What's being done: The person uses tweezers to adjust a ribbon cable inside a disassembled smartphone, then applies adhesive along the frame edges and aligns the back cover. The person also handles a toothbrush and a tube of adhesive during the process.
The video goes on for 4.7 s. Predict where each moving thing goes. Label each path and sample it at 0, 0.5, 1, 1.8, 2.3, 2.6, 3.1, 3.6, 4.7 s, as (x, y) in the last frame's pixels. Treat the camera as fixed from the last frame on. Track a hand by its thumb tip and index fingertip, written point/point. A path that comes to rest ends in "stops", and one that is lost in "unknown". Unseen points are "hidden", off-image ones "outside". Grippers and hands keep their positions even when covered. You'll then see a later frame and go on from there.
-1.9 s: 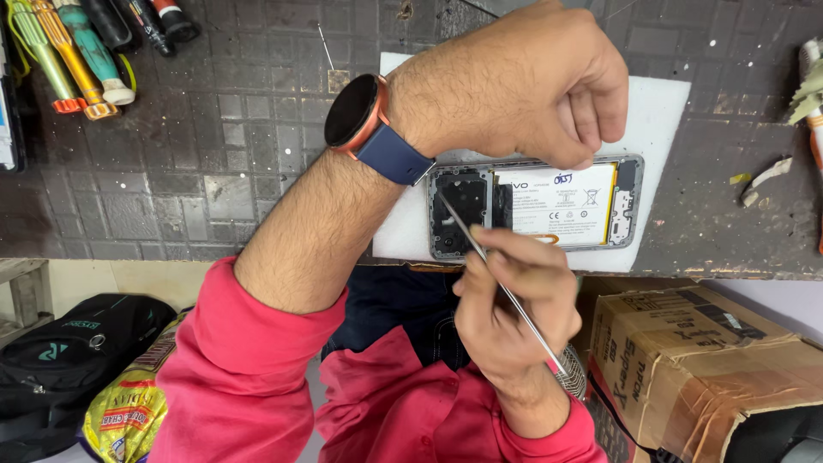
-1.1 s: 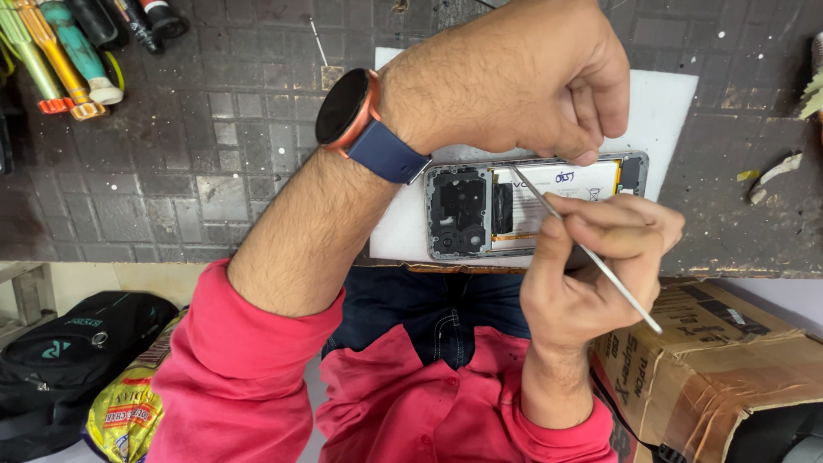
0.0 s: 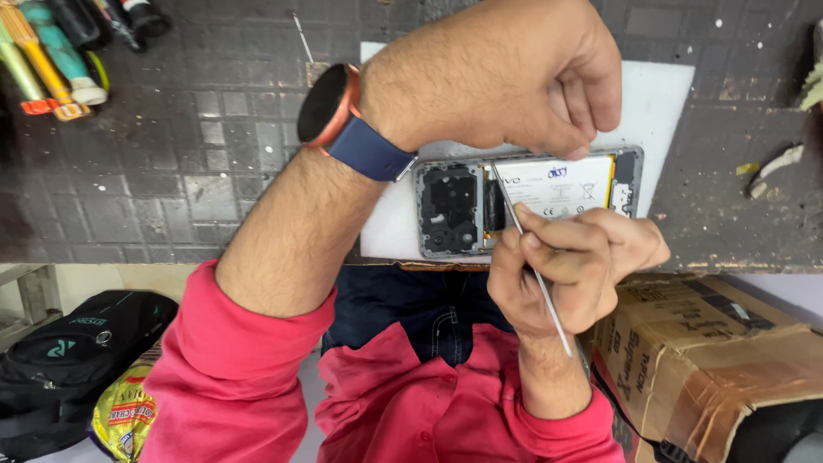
metal tweezers: (531, 258) (668, 294) (678, 277) (698, 263) (676, 274) (657, 254) (593, 309) (591, 317) (577, 291)
opened smartphone body with battery: (530, 203) (528, 203) (533, 197) (531, 206) (529, 164) (513, 148) stops
left hand: (576, 149)/(600, 119) (591, 141)/(602, 116) (523, 241)/(556, 126) (526, 241)/(521, 160) (552, 150)/(517, 98) (532, 129)/(490, 82) stops
right hand: (519, 219)/(534, 255) (669, 274)/(688, 285) (678, 258)/(690, 265) (713, 257)/(707, 245) (667, 255)/(678, 250) (648, 244)/(667, 244) (575, 276)/(602, 293) (566, 283)/(600, 300) (558, 247)/(578, 270)

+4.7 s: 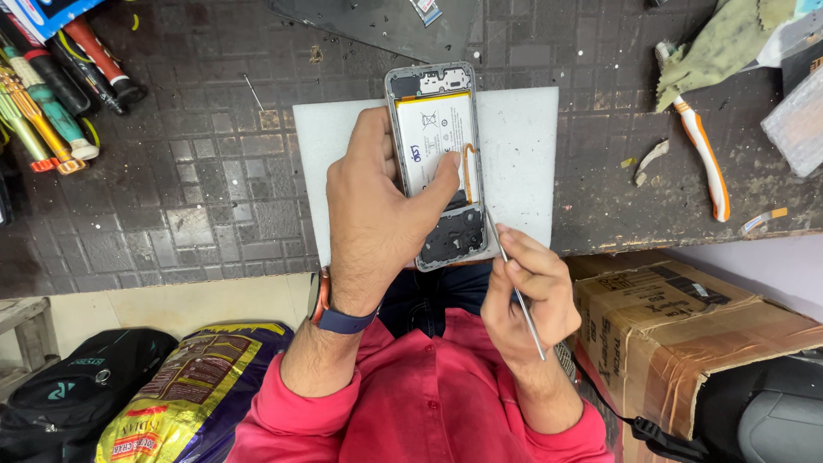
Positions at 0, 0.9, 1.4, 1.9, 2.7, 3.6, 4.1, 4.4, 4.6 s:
metal tweezers: (516, 286) (508, 227) (508, 226) (506, 225) (507, 228) (508, 250) (537, 238) (553, 243) (559, 247)
opened smartphone body with battery: (437, 166) (441, 162) (440, 162) (441, 163) (441, 163) (443, 211) (449, 198) stops
left hand: (452, 152)/(417, 121) (455, 152)/(418, 117) (451, 153)/(417, 117) (452, 153)/(417, 117) (451, 153)/(417, 120) (455, 198)/(422, 163) (460, 183)/(424, 145) stops
right hand: (496, 250)/(514, 268) (494, 202)/(507, 217) (496, 200)/(509, 218) (495, 196)/(510, 212) (494, 210)/(503, 220) (491, 225)/(506, 231) (520, 208)/(534, 204) (527, 213)/(557, 207) (532, 218)/(558, 215)

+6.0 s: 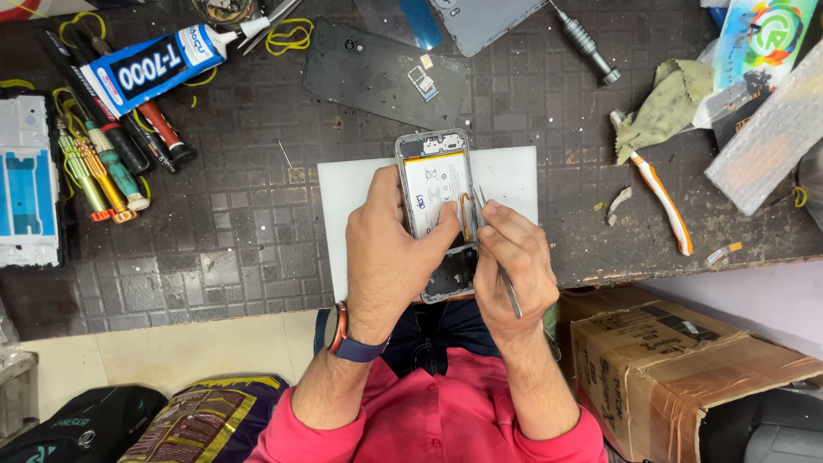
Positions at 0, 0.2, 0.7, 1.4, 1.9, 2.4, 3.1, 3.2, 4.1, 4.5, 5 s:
metal tweezers: (498, 253) (496, 251) (491, 253) (500, 286) (500, 304) (493, 228) (493, 205) (501, 201) (581, 223) (588, 203) (579, 134)
left hand: (451, 202)/(418, 178) (451, 202)/(418, 178) (449, 202)/(419, 175) (449, 201)/(419, 175) (447, 201)/(418, 176) (448, 201)/(418, 173) (446, 199)/(417, 171) (446, 201)/(417, 171) (443, 203)/(418, 172) (441, 209)/(423, 176) (433, 208)/(418, 170)
right hand: (490, 229)/(489, 231) (489, 227)/(487, 228) (485, 236)/(486, 232) (494, 269)/(493, 266) (494, 287)/(492, 286) (487, 219)/(485, 211) (487, 195)/(489, 189) (491, 192)/(491, 184) (558, 210)/(575, 206) (569, 209)/(573, 189) (639, 194)/(666, 192)

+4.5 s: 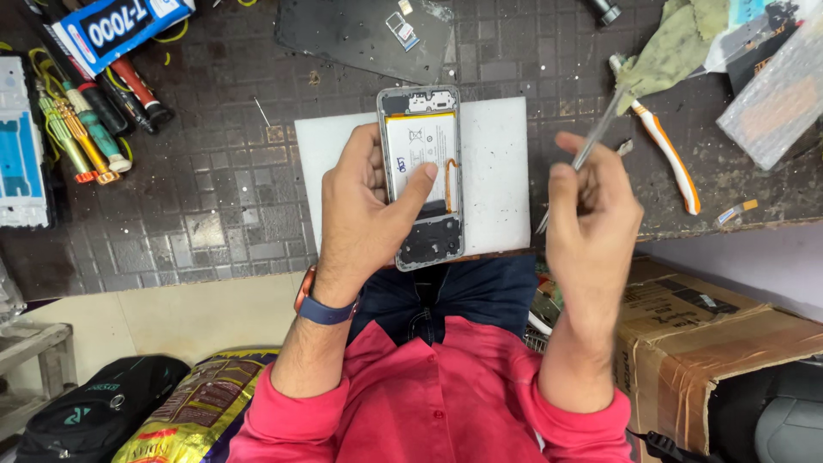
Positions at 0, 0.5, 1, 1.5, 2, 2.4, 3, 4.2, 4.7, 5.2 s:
metal tweezers: (583, 157) (575, 82) stops
opened smartphone body with battery: (422, 176) (417, 177) (421, 182) (421, 185) (419, 186) (421, 190) (429, 192) (413, 173) (409, 180) (417, 184)
orange and white toothbrush: (658, 134) (646, 138) (747, 138) (716, 133) (518, 226) (530, 188) (592, 114) (529, 283) (501, 276) (469, 298)
green cleaning cloth: (674, 49) (674, 49) (700, 67) (612, 79) stops
left hand: (426, 170)/(407, 135) (418, 169)/(402, 130) (419, 172)/(400, 119) (417, 174)/(400, 112) (415, 177)/(393, 112) (419, 182)/(395, 112) (424, 186)/(401, 119) (342, 196)/(387, 158) (368, 235)/(392, 176) (377, 241)/(396, 171)
right hand: (564, 167)/(570, 145) (644, 151)/(674, 145) (751, 179)/(759, 147) (706, 182)/(723, 139) (535, 236)/(519, 213) (546, 193)/(539, 180) (595, 127)/(579, 112) (522, 289)/(545, 261) (505, 286)/(499, 251) (479, 312)/(464, 282)

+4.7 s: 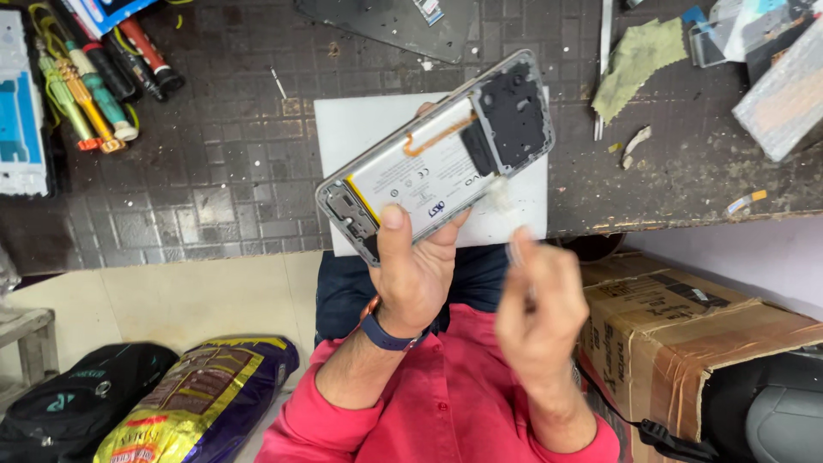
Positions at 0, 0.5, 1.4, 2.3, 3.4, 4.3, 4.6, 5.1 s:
opened smartphone body with battery: (435, 156) (444, 158) (438, 186) (430, 227) (476, 198) (515, 184) (506, 190) (484, 185)
black phone screen panel: hidden hidden hidden hidden hidden hidden (507, 196) (487, 187)
orange and white toothbrush: (521, 255) (489, 275) (563, 271) (685, 128) (709, 115) stops
white foam pad: (435, 171) (435, 171) (435, 171) (435, 171) (435, 171) (484, 170) stops
left hand: (393, 208)/(416, 152) (403, 213)/(421, 147) (390, 228)/(400, 167) (379, 234)/(343, 153) (441, 265)/(394, 162) (434, 247)/(401, 179) (427, 246)/(391, 171) (453, 247)/(441, 164)
right hand: (521, 267)/(520, 230) (496, 291)/(485, 259) (561, 272)/(589, 230) (645, 186)/(701, 145) (556, 202)/(556, 209) (579, 195)/(617, 200) (566, 169)/(584, 144) (531, 162)/(560, 128)

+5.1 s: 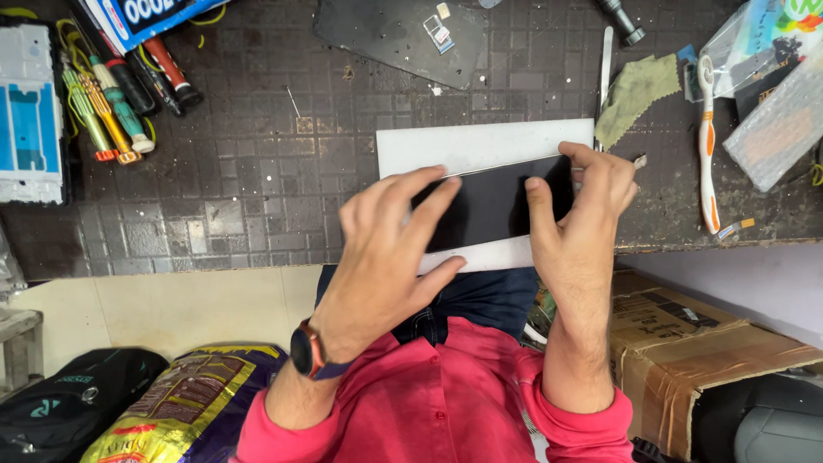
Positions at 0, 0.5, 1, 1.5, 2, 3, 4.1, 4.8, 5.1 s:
black phone screen panel: (492, 206) (484, 208) (494, 202) (495, 198) (497, 201) (524, 211) (496, 240) (494, 230) (482, 250)
left hand: (457, 264)/(450, 183) (476, 255)/(482, 172) (465, 219)/(479, 195) (462, 240)/(492, 178) (470, 241)/(493, 178) (503, 256)/(542, 154) (478, 272)/(511, 176) (442, 221)/(477, 191) (437, 220)/(469, 204)
right hand: (536, 182)/(566, 150) (535, 240)/(591, 173) (547, 228)/(594, 182) (537, 241)/(579, 187) (541, 232)/(586, 190) (586, 251)/(622, 195) (604, 246)/(623, 206) (557, 116)/(581, 87) (286, 7)/outside

